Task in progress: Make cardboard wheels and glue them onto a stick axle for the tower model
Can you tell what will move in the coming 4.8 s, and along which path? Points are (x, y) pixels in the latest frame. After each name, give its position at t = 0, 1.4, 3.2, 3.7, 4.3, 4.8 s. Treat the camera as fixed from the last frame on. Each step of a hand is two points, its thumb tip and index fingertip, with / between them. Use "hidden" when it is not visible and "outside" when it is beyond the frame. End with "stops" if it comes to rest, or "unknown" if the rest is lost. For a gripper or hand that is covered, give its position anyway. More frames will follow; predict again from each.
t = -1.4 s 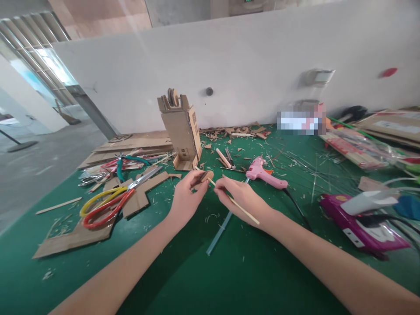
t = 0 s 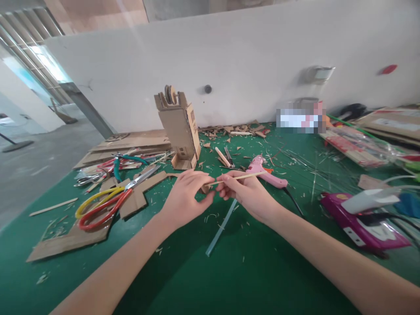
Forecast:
long wooden stick: (236, 178) (236, 175) (224, 181) stops
layered cardboard wheel: (206, 187) (213, 195) (201, 180) (199, 179) (196, 177) (213, 177)
flat cardboard disc: (208, 188) (218, 198) (204, 187) (204, 186) (204, 186) hidden
left hand: (213, 194)/(216, 183) (217, 202)/(218, 197) (203, 184)/(205, 182) (205, 183)/(204, 180) (200, 181)/(200, 175) (208, 183)/(215, 174)
right hand: (221, 177)/(218, 183) (227, 166)/(230, 179) unknown

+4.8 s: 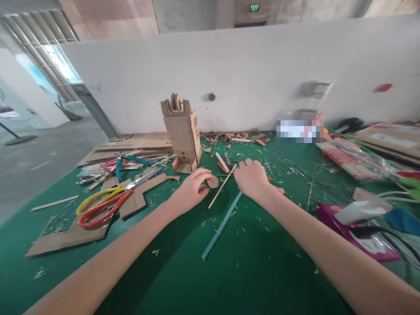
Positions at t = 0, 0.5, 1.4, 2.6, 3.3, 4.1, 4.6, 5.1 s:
layered cardboard wheel: (212, 182) (208, 181) (204, 184) (206, 183) (205, 184) (204, 184) (202, 179) (183, 170)
thin metal piercing tool: hidden hidden hidden hidden hidden hidden (209, 168) (193, 169)
left hand: (207, 187)/(214, 179) (207, 188)/(209, 182) (206, 188)/(211, 188) (198, 187)/(208, 188) (197, 189)/(206, 193) (205, 190)/(208, 184) (204, 176)/(205, 175) (186, 165)/(188, 166)
right hand: (243, 176)/(240, 178) (242, 155)/(240, 159) (213, 155)/(222, 168) (211, 161)/(220, 171) (206, 164)/(214, 175) (215, 150)/(219, 165) (213, 151)/(213, 152) (197, 174)/(195, 179)

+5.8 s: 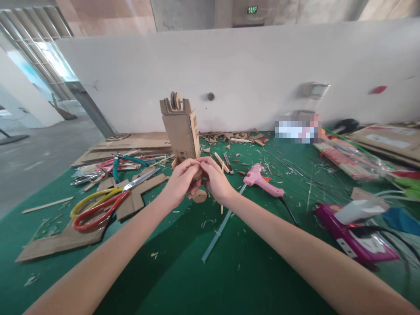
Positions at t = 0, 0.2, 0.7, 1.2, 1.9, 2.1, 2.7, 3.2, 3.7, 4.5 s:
layered cardboard wheel: (197, 173) (206, 174) (206, 171) (204, 171) (203, 170) (202, 170) (204, 165) (206, 167) (205, 167) (206, 171)
left hand: (202, 165)/(203, 169) (207, 166)/(210, 168) (210, 163)/(210, 171) (205, 161)/(208, 165) (207, 161)/(203, 164) (206, 163)/(203, 165) (214, 165)/(213, 161) (210, 171)/(212, 172) (210, 169)/(209, 166) (208, 170)/(210, 172)
right hand: (201, 163)/(198, 165) (207, 162)/(205, 170) (211, 160)/(212, 164) (206, 180)/(210, 179) (216, 170)/(213, 175) (212, 172)/(215, 178) (220, 167)/(216, 170) (216, 169)/(220, 177) (223, 175)/(219, 176) (216, 176)/(214, 185)

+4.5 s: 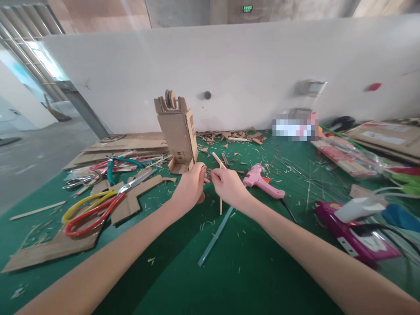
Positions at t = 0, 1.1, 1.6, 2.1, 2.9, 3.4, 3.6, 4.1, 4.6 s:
left hand: (206, 170)/(207, 173) (206, 173)/(208, 176) (207, 173)/(208, 178) (206, 174)/(209, 175) (213, 171)/(211, 159) (207, 166)/(214, 160) (204, 168)/(213, 159) (205, 163)/(212, 161) (203, 162)/(211, 158)
right hand: (213, 176)/(211, 185) (213, 176)/(214, 186) (217, 188)/(212, 187) (209, 174)/(211, 181) (218, 168)/(213, 167) (217, 170)/(213, 175) (211, 172)/(213, 183) (212, 171)/(213, 179) (211, 170)/(216, 182)

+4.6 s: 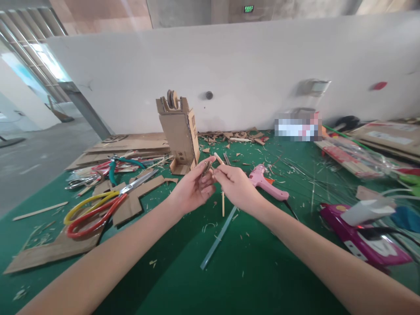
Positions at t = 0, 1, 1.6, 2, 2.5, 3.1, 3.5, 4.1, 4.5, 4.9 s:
long wooden stick: (223, 200) (223, 200) (223, 200) (223, 200) (221, 188) (219, 175) (219, 168) stops
layered cardboard wheel: (207, 169) (204, 172) (203, 170) (193, 158) (198, 185) (199, 184) (206, 186) (213, 186) (212, 188) (211, 190)
thin metal piercing tool: hidden hidden (211, 169) (207, 169) (205, 179) stops
left hand: (206, 163)/(214, 159) (221, 176)/(218, 171) (208, 162)/(210, 166) (186, 146)/(192, 149) (205, 187)/(206, 188) (202, 180)/(207, 180) (208, 186)/(213, 182) (215, 187)/(220, 181) (218, 181)/(217, 175) (217, 182)/(219, 179)
right hand: (214, 171)/(219, 183) (219, 175)/(220, 184) (224, 177)/(220, 182) (213, 171)/(220, 184) (216, 185)/(211, 167) (225, 222)/(224, 213) (217, 193)/(218, 192) (214, 188)/(215, 188) stops

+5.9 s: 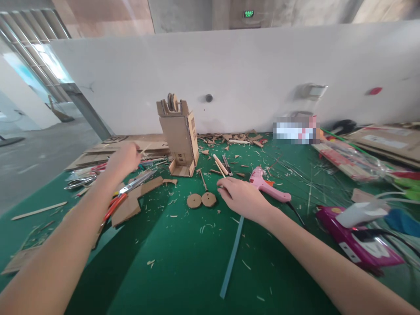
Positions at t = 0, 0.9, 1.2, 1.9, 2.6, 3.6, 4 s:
layered cardboard wheel: (209, 199) (209, 199) (208, 197) (211, 194) (211, 185) (223, 171) (226, 175)
shorter wooden stick: (142, 151) (220, 173) (221, 181) (228, 190) (235, 190) (249, 170) (246, 173)
left hand: (144, 154)/(141, 153) (212, 192)/(208, 186) (213, 208)/(206, 203) (217, 203)/(215, 199) (220, 188)/(220, 185) (225, 181)/(224, 166) (228, 184)/(231, 171)
right hand: (222, 188)/(219, 189) (215, 187)/(213, 190) (216, 192)/(212, 193) (221, 193)/(213, 196) (222, 186)/(216, 188) (234, 167)/(230, 168) (232, 165)/(235, 174)

